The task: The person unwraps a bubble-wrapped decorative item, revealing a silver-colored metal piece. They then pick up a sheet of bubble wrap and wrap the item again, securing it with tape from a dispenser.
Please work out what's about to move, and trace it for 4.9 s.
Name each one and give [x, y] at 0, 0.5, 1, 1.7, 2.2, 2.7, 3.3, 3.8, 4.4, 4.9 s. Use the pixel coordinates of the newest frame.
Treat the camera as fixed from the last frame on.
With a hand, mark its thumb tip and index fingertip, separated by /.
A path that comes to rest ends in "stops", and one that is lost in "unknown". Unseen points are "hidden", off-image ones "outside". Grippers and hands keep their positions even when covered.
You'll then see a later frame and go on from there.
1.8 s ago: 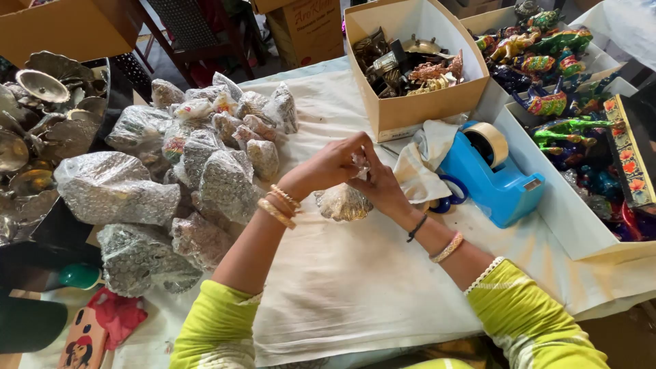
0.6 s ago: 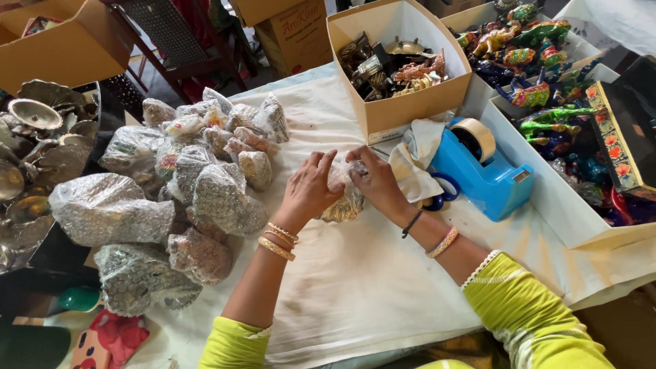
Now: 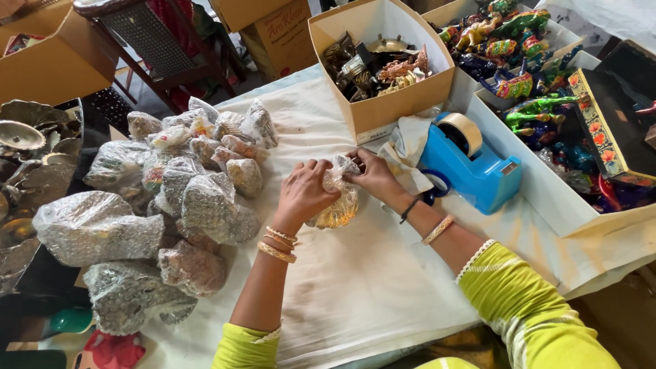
left hand: [338, 193]/[329, 167] [340, 177]/[328, 168] [333, 181]/[337, 175] [344, 185]/[339, 179] [338, 205]/[337, 191] [338, 203]/[341, 174] [339, 203]/[335, 173] [338, 199]/[339, 181] [339, 192]/[339, 164] [337, 197]/[338, 152]
right hand: [342, 177]/[345, 159] [341, 176]/[350, 163] [354, 185]/[349, 159] [347, 186]/[346, 178] [353, 157]/[350, 156] [342, 179]/[341, 181] [341, 187]/[345, 185] [348, 196]/[350, 183] [342, 184]/[343, 167] [343, 187]/[338, 182]

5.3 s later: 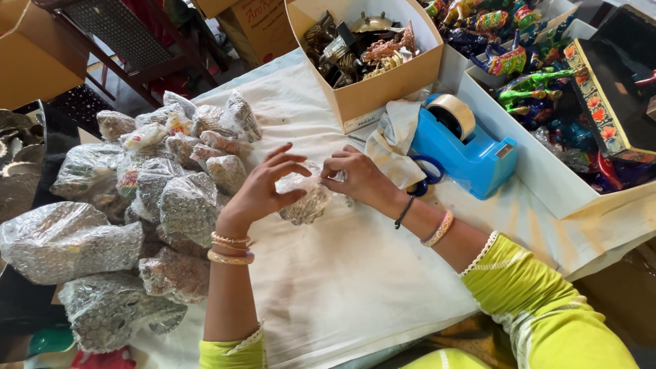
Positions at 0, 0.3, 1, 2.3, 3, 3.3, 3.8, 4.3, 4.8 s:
bubble-wrapped silver ornament: [305, 193] [311, 191] [314, 184] [320, 191] [319, 188] [318, 186] stops
left hand: [304, 196]/[308, 174] [316, 189]/[314, 175] [323, 192]/[313, 175] [319, 186]/[324, 172] [317, 184]/[321, 168] [319, 186]/[325, 169] [319, 183]/[326, 160] stops
right hand: [323, 183]/[326, 177] [329, 178]/[332, 172] [330, 184]/[335, 176] [339, 164]/[344, 159] [334, 184]/[339, 170] [334, 183]/[340, 171] [334, 175]/[337, 150] [480, 143]/[491, 134] [483, 140]/[493, 137]

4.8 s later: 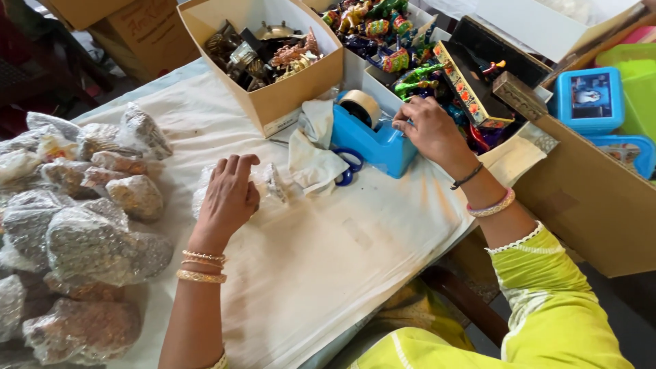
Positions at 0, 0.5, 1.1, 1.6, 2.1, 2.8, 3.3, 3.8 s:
strip of clear tape: [390, 120] [402, 126] [414, 137] [418, 138] [408, 168] [252, 171] [260, 174] [266, 175]
left hand: [247, 187]/[254, 161] [247, 184]/[255, 160] [247, 184]/[255, 161] [249, 186]/[253, 160] [251, 184]/[253, 159] [253, 188]/[247, 167] [253, 186]/[254, 159] [257, 189]/[261, 177]
right hand: [392, 125]/[399, 122] [407, 121]/[405, 114] [419, 142]/[425, 137] [423, 145]/[422, 147] [405, 173]/[407, 172] [254, 178]/[261, 168] [259, 181]/[249, 167] [270, 181]/[257, 169]

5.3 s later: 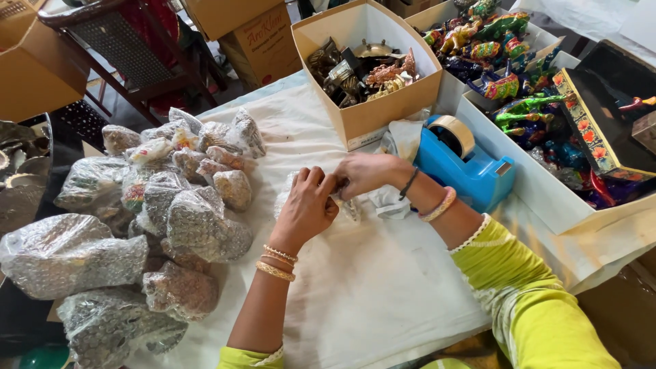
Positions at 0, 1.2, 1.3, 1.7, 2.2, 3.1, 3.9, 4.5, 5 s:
bubble-wrapped silver ornament: [326, 203] [305, 196] [301, 196] [308, 165] [302, 166] [298, 168] [268, 173] [287, 130] [251, 141]
left hand: [328, 202]/[332, 184] [305, 208]/[297, 176] [302, 196]/[291, 176] [258, 170]/[254, 138] [294, 171]/[271, 145] [301, 178]/[261, 135] [289, 170]/[243, 141] [303, 118]/[261, 95] [257, 126]/[214, 112]
right hand: [343, 199]/[339, 189] [330, 226]/[314, 173] [318, 206]/[312, 171] [319, 166]/[309, 162] [317, 161]/[307, 163] [318, 175]/[309, 166] [330, 148]/[321, 161] [333, 145]/[329, 146] [329, 149]/[325, 150]

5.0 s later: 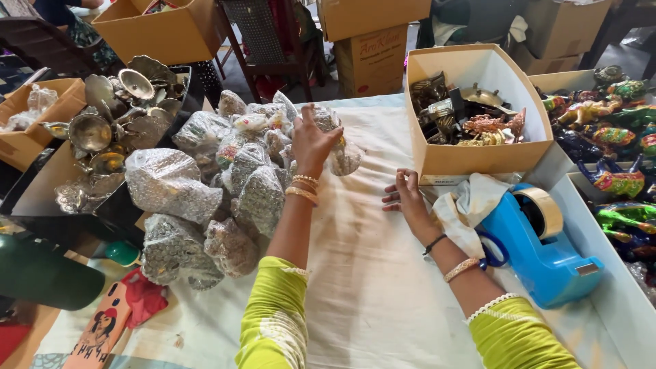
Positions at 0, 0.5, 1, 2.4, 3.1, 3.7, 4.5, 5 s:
bubble-wrapped silver ornament: [334, 141] [330, 145] [333, 148] [333, 146] [341, 150] [341, 159] [354, 154] [351, 152]
left hand: [344, 130]/[313, 107] [340, 132]/[306, 109] [349, 148]/[330, 113] [336, 134]/[308, 110] [335, 117]/[323, 93] [365, 160]/[361, 118] [371, 132]/[344, 121] [351, 136]/[330, 120]
right hand: [401, 173]/[397, 173] [399, 175]/[395, 173] [396, 175]/[392, 176] [389, 178]/[387, 178] [415, 234]/[377, 253] [378, 250]/[394, 246] [375, 239]/[394, 246] [376, 238]/[395, 246]

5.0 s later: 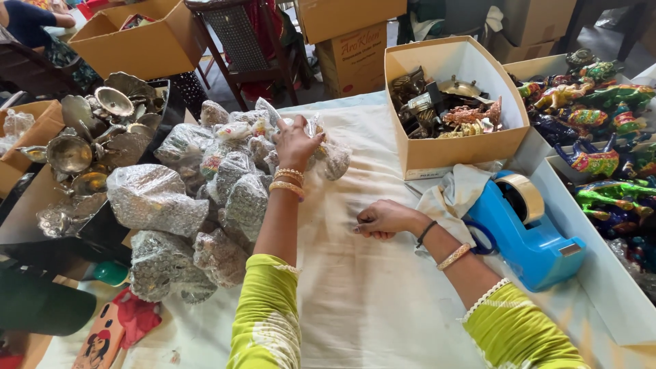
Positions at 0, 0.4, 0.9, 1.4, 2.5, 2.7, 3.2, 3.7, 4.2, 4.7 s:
bubble-wrapped silver ornament: [325, 152] [321, 158] [328, 163] [326, 159] [311, 159] stops
silver bowl-shaped metal ornament: [69, 153] [69, 153] [69, 153] [69, 153] [69, 153] [69, 153] [69, 153] [69, 153] [74, 144] [59, 174]
left hand: [324, 137]/[303, 123] [329, 145]/[302, 126] [345, 158]/[322, 131] [344, 152]/[319, 118] [401, 309]/[410, 254] [413, 356]/[448, 318] [391, 332]/[413, 310] [141, 120]/[141, 117] [115, 141]/[99, 144] [93, 171]/[79, 166]
right hand: [354, 231]/[372, 236] [353, 230]/[372, 235] [354, 230]/[371, 235] [354, 229]/[373, 233] [383, 175]/[374, 212] [379, 179]/[374, 213] [365, 195]/[370, 216] [365, 199]/[372, 213] [368, 198]/[375, 212] [372, 197]/[379, 211]

